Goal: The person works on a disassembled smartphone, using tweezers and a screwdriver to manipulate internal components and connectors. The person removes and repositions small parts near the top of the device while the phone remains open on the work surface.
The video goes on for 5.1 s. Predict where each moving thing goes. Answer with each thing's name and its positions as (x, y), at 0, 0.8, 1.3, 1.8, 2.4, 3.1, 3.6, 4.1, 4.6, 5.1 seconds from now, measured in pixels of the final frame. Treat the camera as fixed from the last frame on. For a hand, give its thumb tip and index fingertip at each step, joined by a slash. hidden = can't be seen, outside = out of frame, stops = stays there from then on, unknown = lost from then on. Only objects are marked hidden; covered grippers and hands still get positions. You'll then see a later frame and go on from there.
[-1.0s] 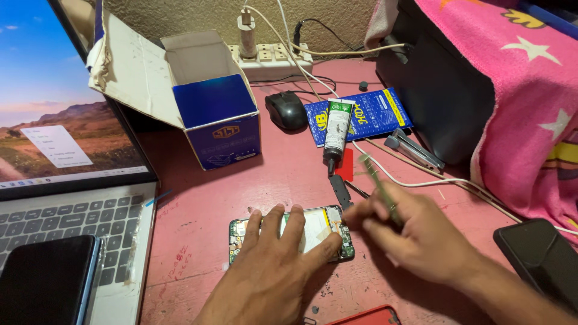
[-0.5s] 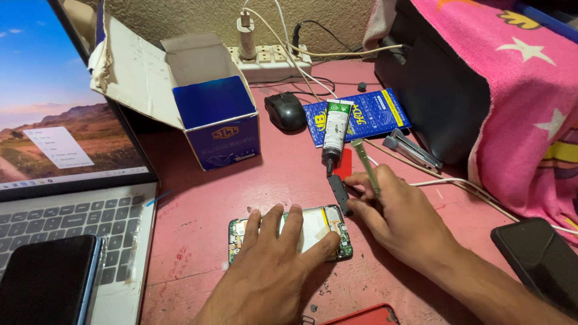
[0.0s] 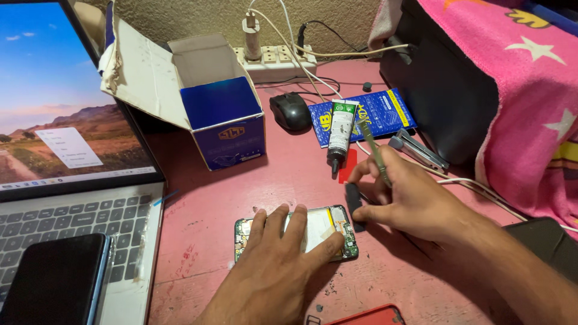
black plastic phone cover piece: (355, 207) (344, 231) stops
olive green screwdriver: (375, 153) (367, 165) (366, 169) (375, 169) (344, 180) (362, 188) (360, 254) (352, 270) (364, 191) (355, 190)
left hand: (327, 276)/(339, 236) (330, 277)/(339, 239) (329, 278)/(344, 238) (331, 274)/(345, 238) (324, 275)/(338, 238) (326, 278)/(340, 241) (318, 286)/(338, 249) (314, 308)/(338, 244) (320, 285)/(339, 245) (322, 286)/(339, 247)
right hand: (369, 218)/(369, 182) (341, 211)/(363, 192) (356, 197)/(371, 195) (359, 200)/(371, 194) (354, 213)/(358, 204) (346, 254)/(344, 208) (362, 274)/(358, 285) (353, 284)/(339, 279) (353, 205)/(348, 200) (332, 203)/(329, 204)

